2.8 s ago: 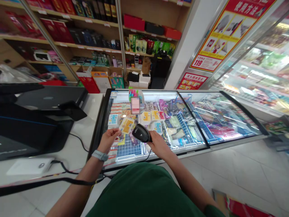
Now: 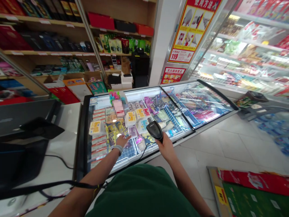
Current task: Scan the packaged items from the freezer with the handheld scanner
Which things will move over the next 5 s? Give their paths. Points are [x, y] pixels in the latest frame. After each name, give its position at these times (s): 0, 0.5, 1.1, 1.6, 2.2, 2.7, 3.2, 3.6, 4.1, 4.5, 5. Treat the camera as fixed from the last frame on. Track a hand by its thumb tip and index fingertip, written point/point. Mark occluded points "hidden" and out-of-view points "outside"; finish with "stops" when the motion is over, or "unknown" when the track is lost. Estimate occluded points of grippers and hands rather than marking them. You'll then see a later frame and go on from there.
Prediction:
black handheld barcode scanner: [154, 130] [158, 130] [156, 129] [152, 128] [139, 134] [137, 135] [138, 135] [138, 135] [143, 133] [157, 133] [162, 134]
clear box with purple label: [132, 131] [133, 131] [124, 136] [117, 132] [115, 125] [113, 125] [92, 127] stops
left hand: [129, 136]/[128, 136] [133, 134]/[128, 132] [124, 140]/[120, 139] [116, 140]/[110, 133] [116, 133]/[106, 128] [115, 133]/[105, 128] [99, 132]/[88, 131] [99, 131]/[88, 133] [103, 129]/[93, 125] [128, 123]/[125, 116] [138, 122]/[146, 115]
right hand: [157, 139]/[158, 135] [160, 139]/[160, 135] [158, 138]/[159, 133] [154, 138]/[154, 134] [144, 143]/[143, 136] [142, 144]/[141, 138] [143, 144]/[142, 137] [143, 144]/[142, 137] [148, 143]/[147, 137] [160, 142]/[160, 137] [164, 143]/[165, 139]

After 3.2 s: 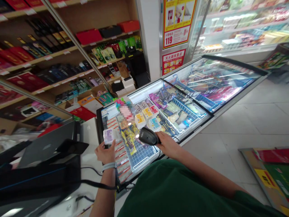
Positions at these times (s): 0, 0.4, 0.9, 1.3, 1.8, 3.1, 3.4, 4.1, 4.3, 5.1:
black handheld barcode scanner: [149, 136] [149, 136] [153, 133] [168, 129] [174, 128] [178, 126] [173, 128] [148, 135] [145, 138] [145, 139]
clear box with blue label: [154, 124] [154, 124] [154, 124] [154, 124] [154, 124] [153, 123] [150, 128] [127, 133] [126, 133] [112, 136]
left hand: [114, 140]/[105, 142] [114, 139]/[106, 143] [116, 137]/[107, 136] [137, 125]/[133, 119] [147, 122]/[153, 113] [159, 128]/[149, 123] [151, 134]/[145, 126] [129, 141]/[120, 138] [128, 142]/[119, 139] [116, 142]/[105, 142]
right hand: [156, 144]/[153, 137] [156, 143]/[153, 137] [160, 141]/[158, 135] [173, 138]/[172, 132] [178, 138]/[178, 133] [181, 135]/[181, 131] [178, 136]/[177, 132] [157, 142]/[154, 138] [154, 145]/[152, 140] [153, 146]/[150, 141]

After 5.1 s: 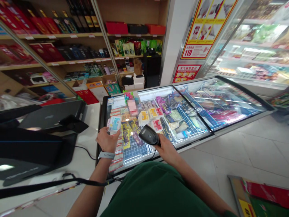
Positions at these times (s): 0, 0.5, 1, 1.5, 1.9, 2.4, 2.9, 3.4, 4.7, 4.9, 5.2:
black handheld barcode scanner: [149, 135] [151, 135] [159, 132] [178, 132] [182, 134] [178, 134] [161, 135] [154, 136] [158, 136] stops
clear box with red label: [158, 125] [158, 125] [158, 125] [158, 125] [157, 125] [155, 127] [141, 128] [137, 129] [126, 126] stops
left hand: [119, 130]/[109, 128] [115, 128]/[105, 126] [124, 127]/[119, 124] [154, 130]/[152, 133] [158, 131]/[156, 132] [151, 130]/[151, 132] [137, 133]/[136, 134] [133, 135]/[131, 135] unknown
right hand: [155, 144]/[153, 139] [157, 143]/[155, 139] [164, 142]/[163, 137] [179, 142]/[180, 138] [183, 143]/[184, 139] [180, 143]/[180, 139] [167, 144]/[166, 140] [163, 145]/[159, 139] [164, 145]/[162, 141] stops

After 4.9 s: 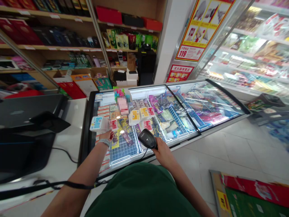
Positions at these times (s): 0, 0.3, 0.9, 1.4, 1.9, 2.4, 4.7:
black handheld barcode scanner: [148, 139] [149, 139] [170, 138] [173, 138] [155, 137] [144, 140] [155, 138]
clear box with red label: [148, 125] [148, 125] [148, 125] [147, 127] [135, 130] [127, 130] [106, 126]
left hand: [111, 127]/[111, 129] [123, 130]/[123, 131] [144, 130]/[143, 132] [144, 131]/[143, 133] [130, 136]/[127, 136] [122, 137]/[120, 137] unknown
right hand: [154, 148]/[152, 143] [156, 148]/[154, 142] [172, 147]/[172, 143] [174, 147]/[175, 144] [160, 147]/[160, 143] [152, 149]/[149, 143] [158, 146]/[158, 140]

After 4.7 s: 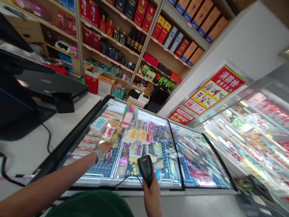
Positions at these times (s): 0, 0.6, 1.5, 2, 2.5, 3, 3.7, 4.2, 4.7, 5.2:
black handheld barcode scanner: [146, 168] [157, 175] [144, 167] [139, 163] [138, 163] [137, 163] [138, 165] [142, 169] [160, 180] [160, 181]
clear box with purple label: [137, 149] [137, 149] [126, 146] [122, 140] [121, 139] [120, 139] [114, 134] [111, 132] stops
right hand: [145, 179]/[147, 172] [155, 184]/[158, 179] [145, 179]/[145, 170] [142, 174]/[142, 166] [141, 174]/[141, 164] [141, 174]/[140, 165] [142, 176]/[140, 169] [145, 183]/[145, 172] [158, 191]/[161, 184] [159, 192]/[161, 185]

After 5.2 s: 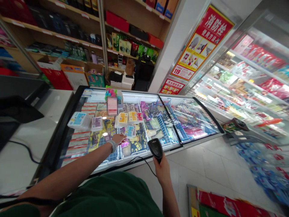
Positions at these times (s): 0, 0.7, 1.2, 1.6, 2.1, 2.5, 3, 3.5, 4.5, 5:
black handheld barcode scanner: [155, 148] [140, 145] [134, 146] [133, 146] [133, 145] [133, 146] [133, 146] [134, 146] [157, 149] [148, 146]
clear box with blue label: [130, 131] [118, 133] [116, 132] [116, 132] [112, 129] [104, 126] [97, 123] stops
clear box with purple label: hidden [131, 131] [131, 131] [131, 131] [131, 131] [131, 131] [131, 131] [131, 131] [131, 131] [125, 134]
left hand: [127, 136]/[126, 137] [113, 138]/[112, 140] [109, 137]/[109, 138] [109, 137]/[108, 138] [107, 136]/[105, 137] unknown
right hand: [155, 157]/[157, 151] [144, 154]/[143, 149] [139, 155]/[137, 149] [139, 155]/[137, 149] [139, 154]/[137, 148] [139, 155]/[137, 150] [139, 156]/[137, 150] [139, 156]/[138, 151] [157, 159]/[158, 153] [150, 156]/[151, 152]

